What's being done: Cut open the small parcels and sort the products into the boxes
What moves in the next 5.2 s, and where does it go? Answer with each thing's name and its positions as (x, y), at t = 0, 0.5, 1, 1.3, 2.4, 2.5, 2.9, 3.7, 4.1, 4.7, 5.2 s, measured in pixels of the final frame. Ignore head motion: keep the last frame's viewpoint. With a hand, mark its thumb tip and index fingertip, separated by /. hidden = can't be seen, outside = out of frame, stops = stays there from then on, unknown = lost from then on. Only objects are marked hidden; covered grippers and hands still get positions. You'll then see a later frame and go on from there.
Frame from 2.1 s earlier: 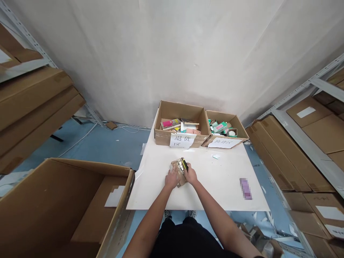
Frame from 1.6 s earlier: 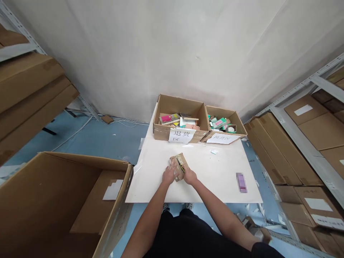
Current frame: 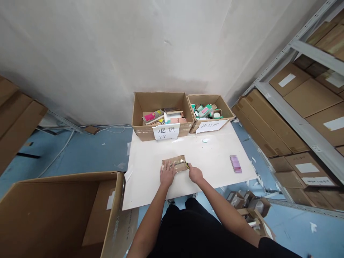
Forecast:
small taped cardboard parcel: (175, 165) (175, 164) (175, 164) (176, 165) (179, 163) (181, 164) stops
black and yellow utility knife: (189, 166) (189, 167) (189, 167) (192, 165) (193, 150) (196, 152) (193, 165) (202, 173) (193, 163) (196, 161) (198, 163)
left hand: (176, 171)/(175, 163) (176, 171)/(175, 163) (176, 171)/(175, 163) (175, 166)/(173, 160) (178, 171)/(179, 164) (180, 170)/(180, 162) (181, 170)/(180, 161) stops
right hand: (192, 171)/(189, 166) (193, 173)/(190, 167) (191, 172)/(189, 166) (190, 169)/(195, 162) (189, 154)/(196, 147) (194, 154)/(198, 149) (195, 167)/(193, 162) (202, 173)/(202, 174) (197, 169)/(194, 164) stops

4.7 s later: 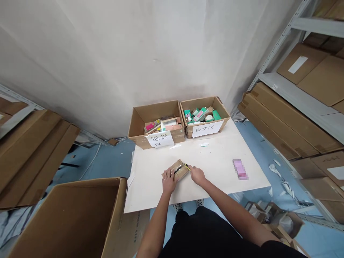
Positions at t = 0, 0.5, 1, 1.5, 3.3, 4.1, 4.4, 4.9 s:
small taped cardboard parcel: (176, 172) (176, 173) (175, 170) (178, 172) (189, 170) stops
black and yellow utility knife: (188, 168) (190, 170) (214, 172) (215, 167) stops
left hand: (177, 178)/(173, 170) (178, 178)/(174, 170) (177, 176)/(174, 168) (176, 174)/(171, 165) (183, 172)/(183, 175) (181, 171)/(183, 175) (182, 174)/(182, 166) (192, 177)/(190, 180)
right hand: (192, 173)/(188, 169) (193, 175)/(188, 170) (214, 174)/(215, 176) (204, 170)/(209, 166) (188, 164)/(192, 155) (195, 159)/(195, 158) (198, 164)/(195, 160) (195, 166)/(191, 155)

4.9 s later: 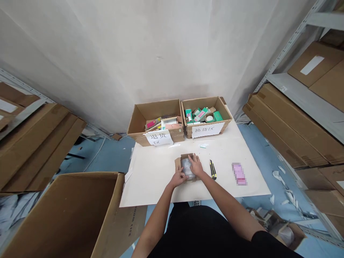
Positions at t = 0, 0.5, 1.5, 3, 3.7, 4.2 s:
small taped cardboard parcel: (188, 168) (187, 166) (180, 164) (153, 166) stops
translucent bubble wrap: (188, 168) (188, 168) (175, 165) (185, 158) (185, 161) (183, 164)
left hand: (188, 178)/(185, 181) (186, 180)/(186, 180) (177, 177)/(177, 178) (187, 172)/(188, 167) (188, 168)/(190, 168) (175, 170)/(176, 171)
right hand: (192, 167)/(189, 155) (191, 163)/(190, 150) (179, 170)/(176, 161) (193, 177)/(189, 168) (198, 177)/(196, 169) (198, 178)/(197, 167)

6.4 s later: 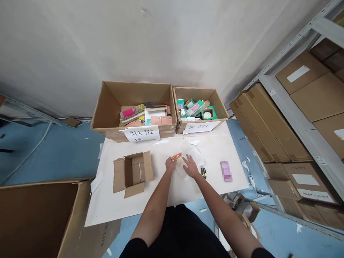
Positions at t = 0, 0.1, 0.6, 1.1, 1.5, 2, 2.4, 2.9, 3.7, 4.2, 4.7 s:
translucent bubble wrap: (189, 162) (189, 164) (188, 162) (206, 170) (206, 170) (206, 170) (206, 170) (206, 170) (206, 170) (206, 170) (197, 169)
colorful yellow and blue booklet: hidden (178, 161) (182, 164) (177, 163) (178, 154) (181, 151) (187, 149) (181, 144) (168, 135) (158, 116) (161, 118)
right hand: (186, 167)/(184, 158) (185, 168)/(185, 159) (189, 165)/(188, 163) (212, 158)/(217, 153) (186, 162)/(184, 153) (200, 165)/(195, 155) (207, 168)/(201, 154) (201, 165)/(197, 146) (182, 148)/(180, 136) (172, 122)/(175, 116) (207, 164)/(206, 158)

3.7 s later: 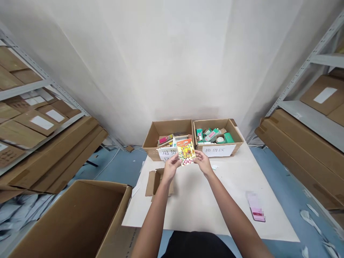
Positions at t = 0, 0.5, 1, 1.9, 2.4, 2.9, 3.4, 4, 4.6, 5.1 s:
small taped cardboard parcel: (157, 183) (157, 183) (157, 183) (157, 183) (157, 183) (172, 188) (184, 184) (244, 210) outside outside
translucent bubble wrap: (228, 195) (228, 195) (215, 191) (215, 194) (185, 183) (163, 189) outside stops
colorful yellow and blue booklet: (186, 152) (182, 139) (184, 142) (184, 142) (184, 142) (184, 142) (184, 142) (184, 142) hidden hidden
left hand: (182, 161)/(180, 152) (176, 142)/(176, 138) (205, 191)/(208, 186) (196, 210)/(200, 198) (179, 199)/(184, 194) (158, 205)/(161, 203) (167, 203)/(170, 202) (247, 250)/(254, 253) outside outside
right hand: (192, 159)/(193, 151) (190, 143)/(193, 139) (225, 187)/(226, 182) (223, 206)/(223, 198) (193, 185)/(193, 182) (158, 193)/(157, 195) (179, 208)/(179, 200) outside outside outside

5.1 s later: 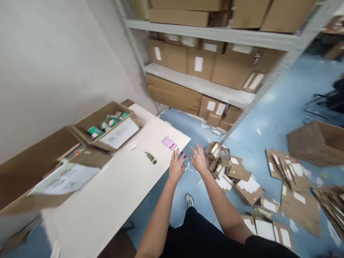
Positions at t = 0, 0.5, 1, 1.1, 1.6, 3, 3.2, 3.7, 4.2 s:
left hand: (183, 162)/(185, 153) (99, 221)/(89, 211) outside outside outside outside outside outside outside
right hand: (192, 156)/(190, 147) (114, 203)/(103, 196) outside outside outside (111, 253)/(104, 255) outside outside outside

